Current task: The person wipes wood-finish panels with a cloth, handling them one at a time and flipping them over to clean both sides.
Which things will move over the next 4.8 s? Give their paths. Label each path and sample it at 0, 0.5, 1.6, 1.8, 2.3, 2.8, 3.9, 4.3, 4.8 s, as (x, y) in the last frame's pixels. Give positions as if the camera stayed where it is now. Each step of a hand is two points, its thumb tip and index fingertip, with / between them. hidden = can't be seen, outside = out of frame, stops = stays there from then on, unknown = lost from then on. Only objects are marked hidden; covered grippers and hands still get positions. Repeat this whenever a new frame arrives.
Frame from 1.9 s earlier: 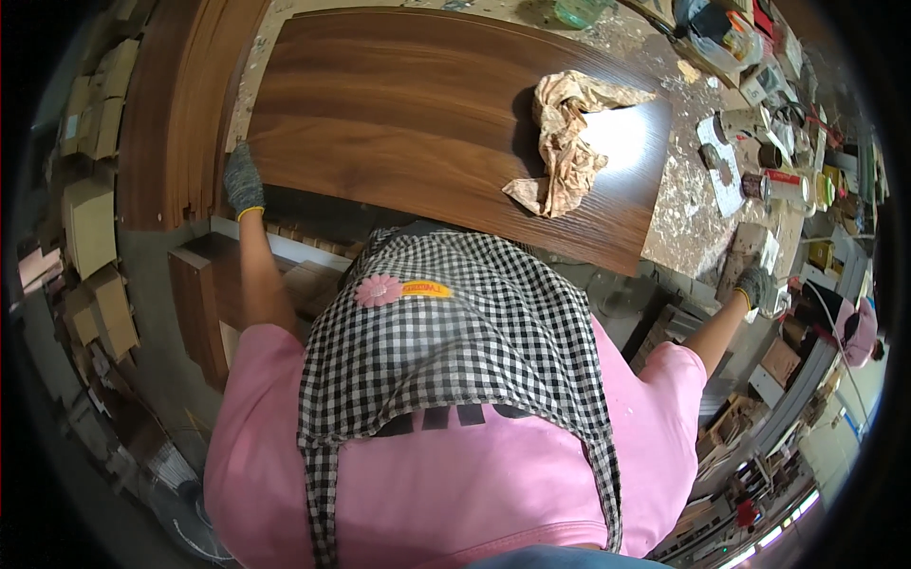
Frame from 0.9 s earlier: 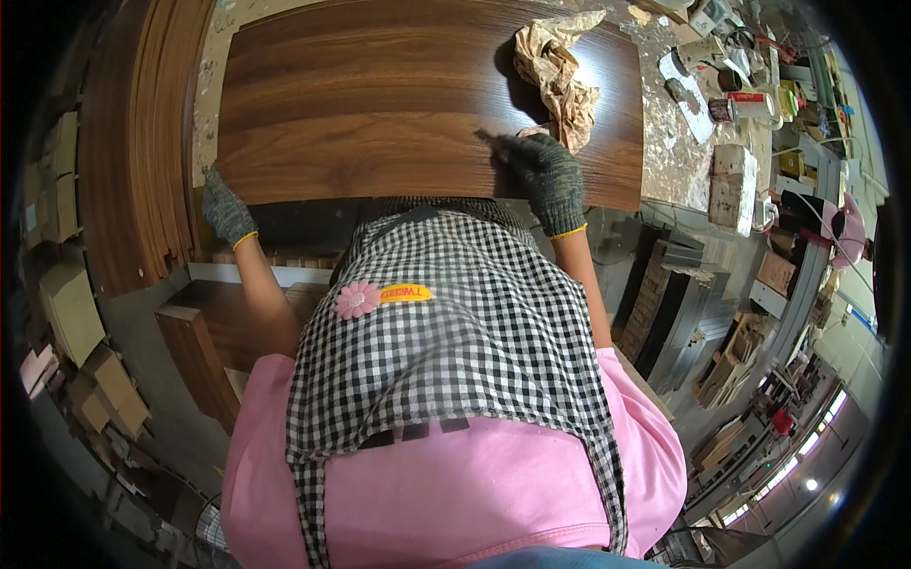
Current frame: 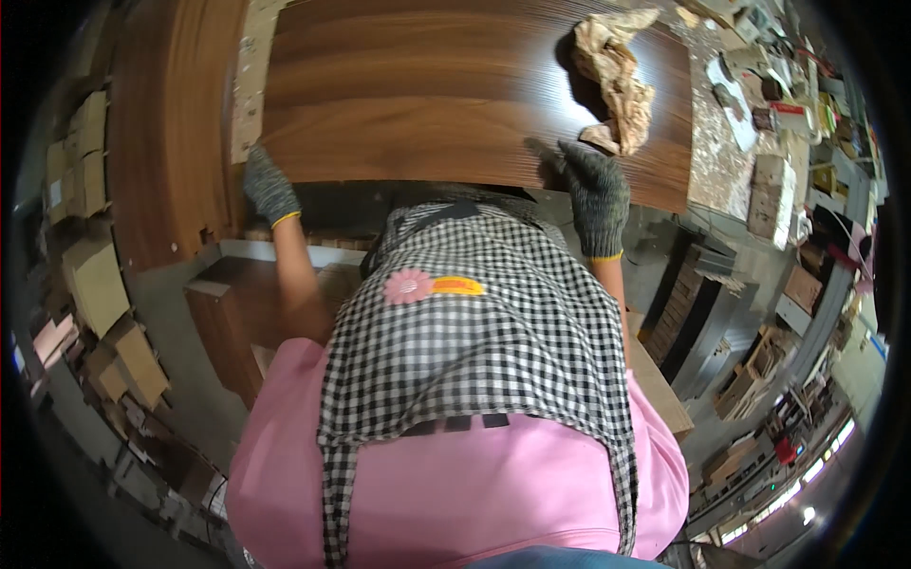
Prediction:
stained beige cloth: (613, 78) (613, 78) (613, 78) (613, 78) (613, 78) (613, 78) (613, 78) (613, 78) (557, 84)
thin metal scraper blade: (555, 147) hidden (556, 13) outside (581, 11) (261, 54) (637, 32) (753, 177) hidden
left hand: (259, 155)/(255, 148) (223, 185)/(244, 166) (304, 108)/(280, 99) (303, 105)/(279, 96) (296, 110)/(278, 102) (279, 107)/(266, 98) (480, 144)/(481, 112) (463, 148)/(465, 106) (262, 148)/(245, 140)
right hand: (565, 163)/(568, 147) (436, 180)/(425, 164) (544, 23)/(556, 20) (445, 8)/(447, 3) (573, 19)/(586, 18) (266, 66)/(267, 53) (642, 48)/(637, 39) (775, 183)/(774, 188) (565, 103)/(568, 69)

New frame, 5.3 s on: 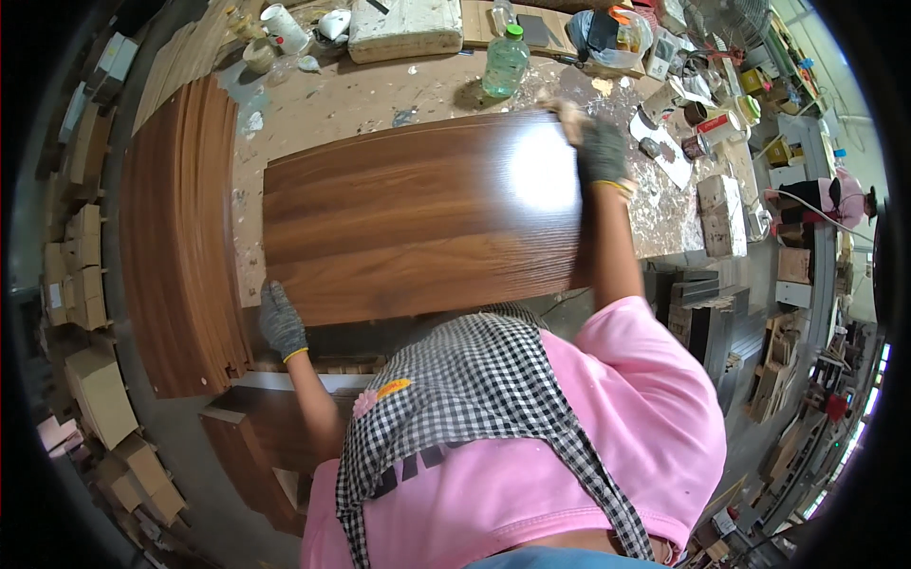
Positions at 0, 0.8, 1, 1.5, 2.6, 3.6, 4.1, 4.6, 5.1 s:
stained beige cloth: (572, 125) (285, 278) (381, 253) (661, 208) (649, 194) stops
small grey sanding pad: (649, 147) (649, 147) (649, 147) (649, 147) (441, 108) (452, 115) (275, 164) (437, 99) (245, 179)
left hand: (276, 290)/(270, 285) (265, 301)/(243, 298) (266, 306)/(247, 300) (277, 290)/(264, 279) (283, 295)/(269, 284) (289, 301)/(277, 290) stops
right hand: (584, 131)/(586, 132) (290, 319)/(273, 305) (425, 269)/(419, 243) (668, 204)/(673, 199) (445, 116)/(436, 114) (445, 124)/(455, 127) (280, 169)/(281, 168) (445, 104)/(448, 99) (247, 188)/(247, 182)

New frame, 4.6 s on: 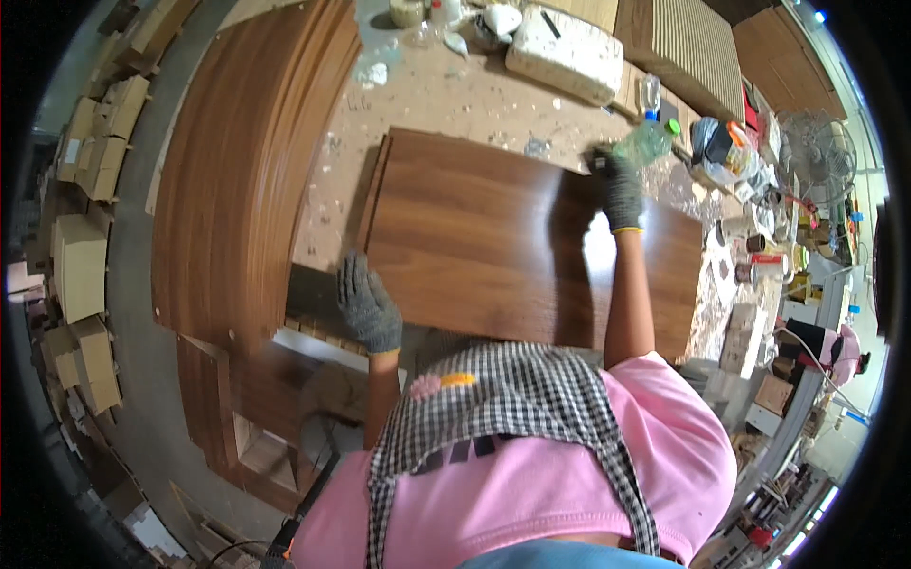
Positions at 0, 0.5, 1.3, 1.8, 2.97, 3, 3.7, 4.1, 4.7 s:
stained beige cloth: (709, 306) (709, 306) (709, 306) (709, 306) (709, 306) (709, 306) (717, 286) (516, 202) (563, 188)
small grey sanding pad: (595, 155) (358, 129) (688, 211) (685, 212) (725, 272) stops
left hand: (373, 277)/(362, 260) (366, 278)/(357, 260) (348, 278)/(339, 258) (350, 278)/(338, 258) (351, 269)/(338, 253) (351, 263)/(338, 248) (364, 225)/(350, 209) (379, 230)/(368, 210) (373, 226)/(361, 206)
right hand: (592, 159)/(594, 154) (358, 140)/(359, 133) (683, 214)/(686, 206) (679, 210)/(680, 212) (717, 262)/(725, 261) (717, 269)/(726, 266) (742, 269)/(741, 255) (489, 170)/(519, 142) (550, 198)/(554, 175)

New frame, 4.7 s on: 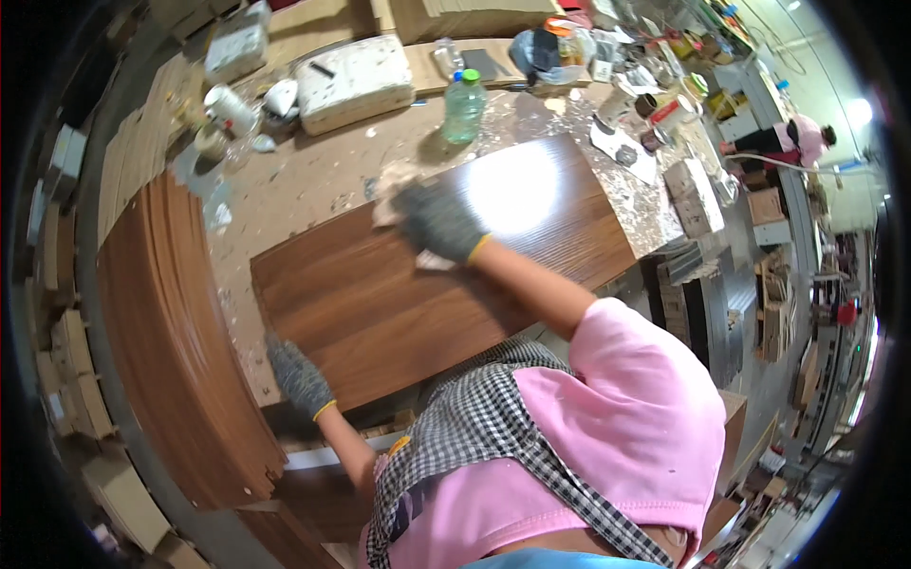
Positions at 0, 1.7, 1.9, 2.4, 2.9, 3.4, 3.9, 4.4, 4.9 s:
dark wood-finish panel: (441, 267) (441, 267) (421, 271) (425, 263) (425, 263) (425, 263) (419, 268) (417, 250) (408, 239)
stained beige cloth: (406, 211) (633, 185) (493, 172) (301, 328) (310, 416) (537, 200) (601, 194) (597, 166) (679, 172)
left hand: (289, 343)/(272, 332) (291, 397)/(274, 382) (307, 400)/(294, 383) (308, 400)/(285, 391) (226, 367)/(229, 349) (279, 297)/(256, 293) (245, 288)/(249, 301) (221, 277)/(228, 295) (202, 306)/(203, 303)
right hand: (403, 226)/(393, 204) (635, 169)/(636, 151) (477, 189)/(480, 160) (350, 334)/(323, 316) (344, 414)/(325, 406) (536, 216)/(534, 194) (573, 186)/(585, 181) (578, 140)/(571, 134) (693, 120)/(673, 106)

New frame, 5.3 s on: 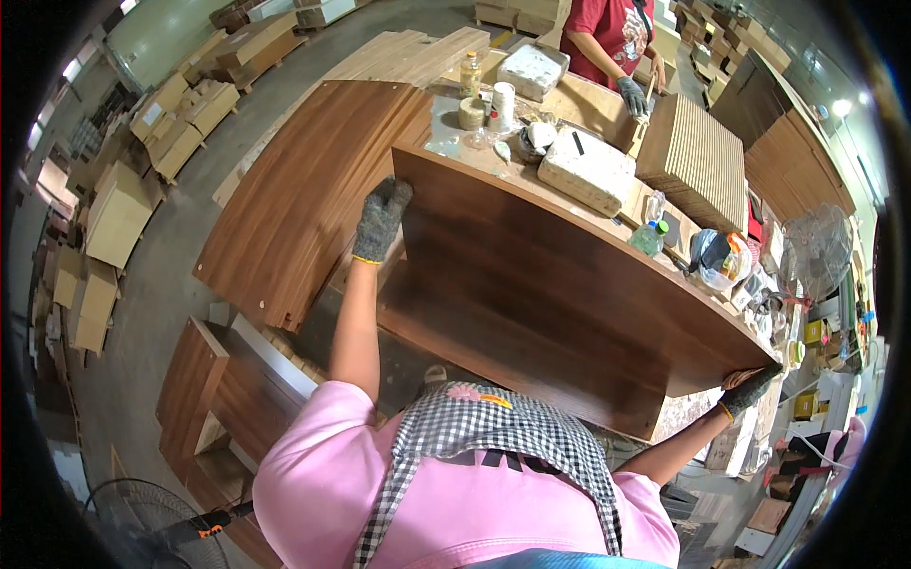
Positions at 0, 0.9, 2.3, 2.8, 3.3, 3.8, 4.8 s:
dark wood-finish panel: (555, 282) (591, 282) (570, 298) (551, 308) (563, 307) (541, 315) (522, 328)
stained beige cloth: (740, 378) (439, 141) (339, 174) (548, 214) (784, 363) (747, 399) (634, 317)
left hand: (405, 190)/(407, 190) (382, 157)/(367, 152) (420, 175)/(411, 167) (390, 173)/(375, 159) (374, 171)/(356, 156) (341, 221)/(352, 225) (364, 300)/(368, 296)
right hand: (778, 369)/(775, 356) (328, 141)/(351, 143) (351, 160)/(354, 155) (548, 223)/(568, 231) (775, 367)/(790, 363) (747, 401)/(749, 384) (623, 324)/(632, 308)

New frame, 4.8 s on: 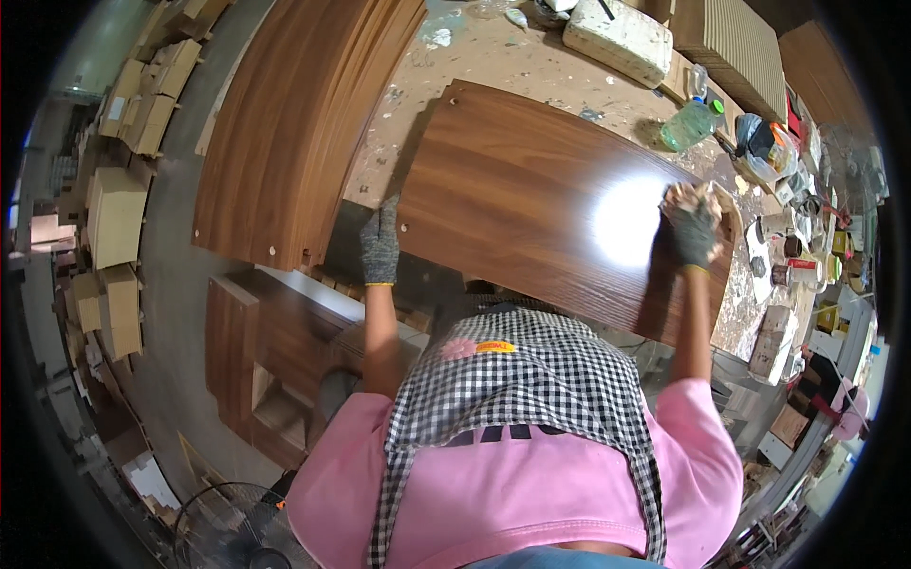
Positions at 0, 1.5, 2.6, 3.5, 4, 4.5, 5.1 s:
dark wood-finish panel: (562, 202) (562, 202) (557, 207) (567, 229) (476, 156) (314, 146) (316, 124)
stained beige cloth: (690, 203) (711, 348) (595, 332) (626, 373) (625, 307) (369, 140) (394, 153)
left hand: (389, 208)/(393, 200) (377, 186)/(378, 173) (388, 190)/(382, 192) (398, 256)/(400, 266) (225, 297)/(233, 282) (239, 352)/(234, 344) (275, 300)/(282, 289)
right hand: (679, 211)/(688, 194) (718, 347)/(716, 352) (606, 331)/(611, 317) (626, 372)/(630, 367) (627, 296)/(638, 290) (373, 134)/(348, 109) (364, 128)/(363, 126)

